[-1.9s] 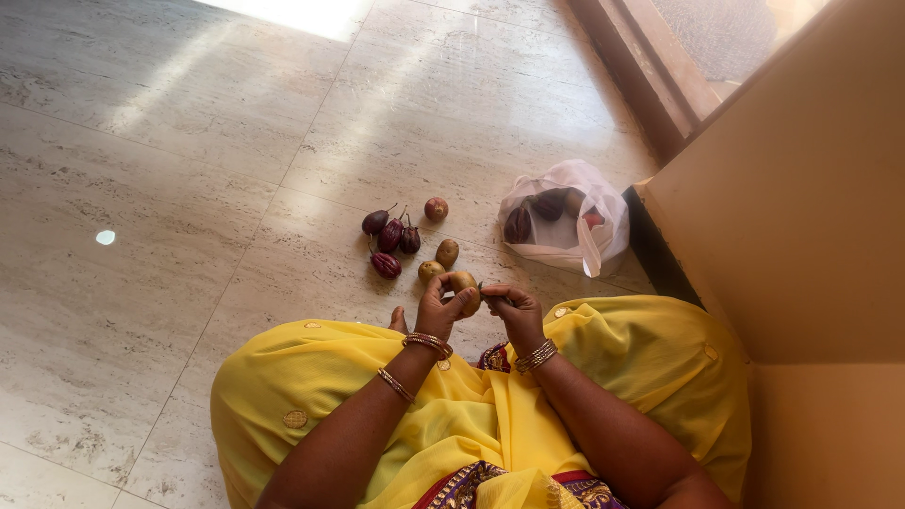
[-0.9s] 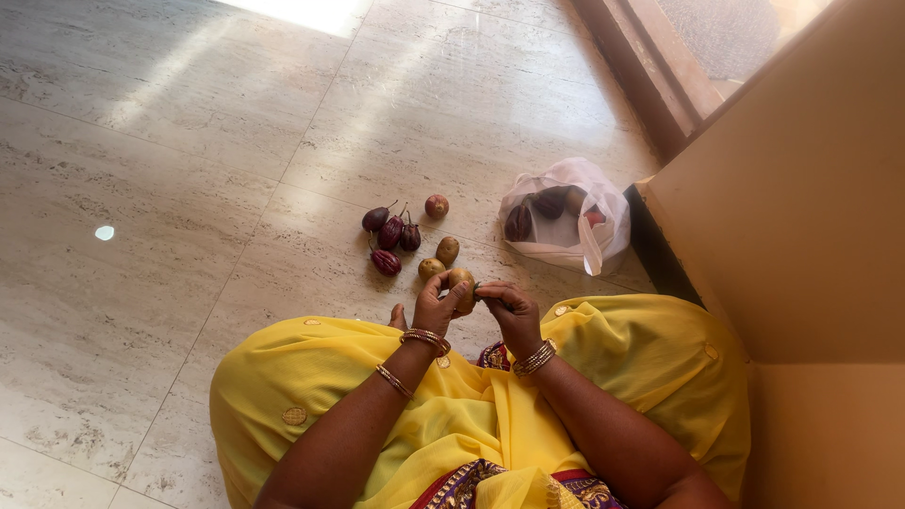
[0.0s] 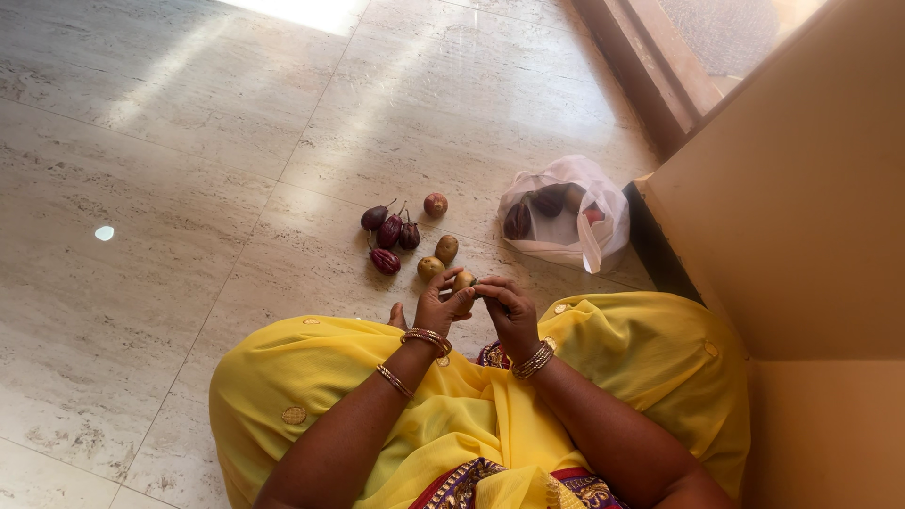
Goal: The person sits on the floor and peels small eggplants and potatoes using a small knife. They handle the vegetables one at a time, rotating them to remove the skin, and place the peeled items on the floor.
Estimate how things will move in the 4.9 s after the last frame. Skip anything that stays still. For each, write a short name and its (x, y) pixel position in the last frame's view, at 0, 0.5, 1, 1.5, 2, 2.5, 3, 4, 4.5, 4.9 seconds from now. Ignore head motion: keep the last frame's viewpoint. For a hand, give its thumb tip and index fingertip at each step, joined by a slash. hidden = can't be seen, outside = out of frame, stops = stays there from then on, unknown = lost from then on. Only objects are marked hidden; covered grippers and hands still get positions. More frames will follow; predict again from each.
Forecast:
yellow-brown potato: (464, 286) (462, 290) (465, 297) stops
left hand: (468, 290)/(461, 270) (467, 286)/(456, 277) (457, 281)/(459, 279) (465, 285)/(464, 283) (470, 290)/(470, 280) (470, 291)/(468, 283) stops

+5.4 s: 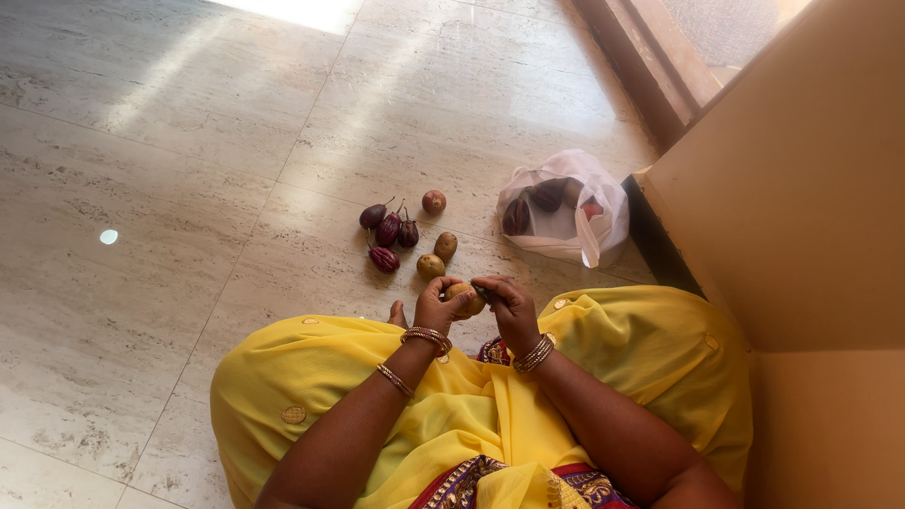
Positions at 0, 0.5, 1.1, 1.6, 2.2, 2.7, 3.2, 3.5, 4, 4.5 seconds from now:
yellow-brown potato: (465, 298) (462, 288) (463, 289) (452, 285) (456, 292) (452, 289) (449, 287) (464, 297) (465, 301) (459, 303)
small dark knife: (481, 291) (479, 290) (470, 285) (466, 289) (468, 288) (465, 287) (462, 289) (473, 283) (471, 281) (462, 287)
left hand: (469, 291)/(460, 282) (464, 284)/(451, 275) (460, 283)/(454, 278) (453, 278)/(448, 270) (461, 279)/(454, 275) (455, 277)/(451, 272) (455, 274)/(450, 273) (467, 284)/(462, 279) (463, 281)/(460, 280) (449, 275)/(461, 279)
right hand: (492, 295)/(478, 282) (490, 294)/(476, 277) (484, 294)/(473, 285) (479, 298)/(469, 289) (481, 296)/(470, 285) (474, 300)/(466, 290) (471, 300)/(465, 291) (480, 289)/(475, 279) (478, 291)/(473, 283) (471, 303)/(465, 294)

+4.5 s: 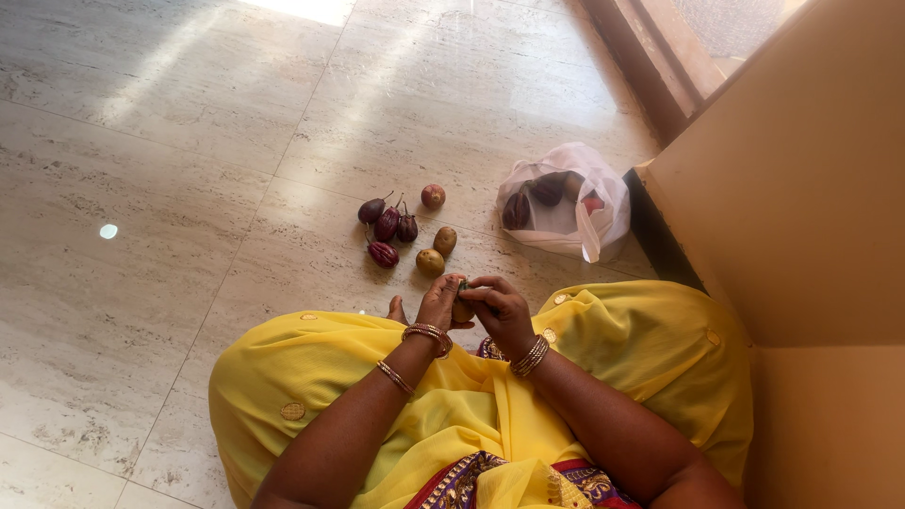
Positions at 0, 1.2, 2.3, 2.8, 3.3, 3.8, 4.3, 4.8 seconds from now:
small dark knife: (464, 287) (472, 283) (477, 283) stops
left hand: (450, 275)/(462, 278) (463, 284)/(461, 282) (468, 287)/(458, 279) (467, 285)/(459, 276) (463, 281)/(463, 278) (470, 286)/(467, 279) stops
right hand: (473, 302)/(466, 294) (479, 290)/(473, 283) (486, 287)/(479, 280) stops

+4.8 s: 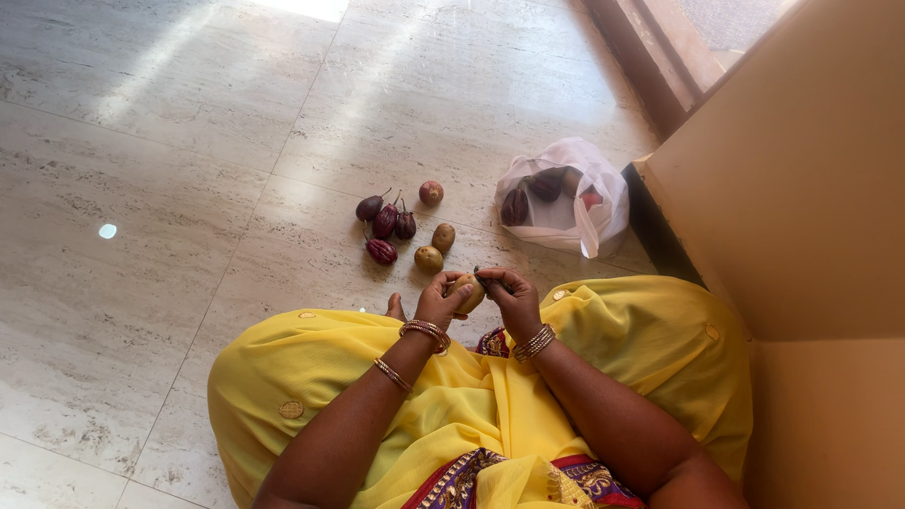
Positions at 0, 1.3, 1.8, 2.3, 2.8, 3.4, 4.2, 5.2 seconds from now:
left hand: (468, 286)/(462, 275) (462, 284)/(455, 277) (460, 284)/(452, 276) (454, 274)/(448, 270) (449, 273)/(448, 272) (439, 271)/(449, 263) (462, 282)/(467, 282) (458, 279)/(452, 270)
right hand: (487, 280)/(481, 274) (481, 291)/(473, 285) (479, 293)/(471, 286) (475, 296)/(466, 291) (474, 297)/(466, 291) (474, 297)/(466, 292) (481, 289)/(475, 283) (478, 292)/(471, 284)

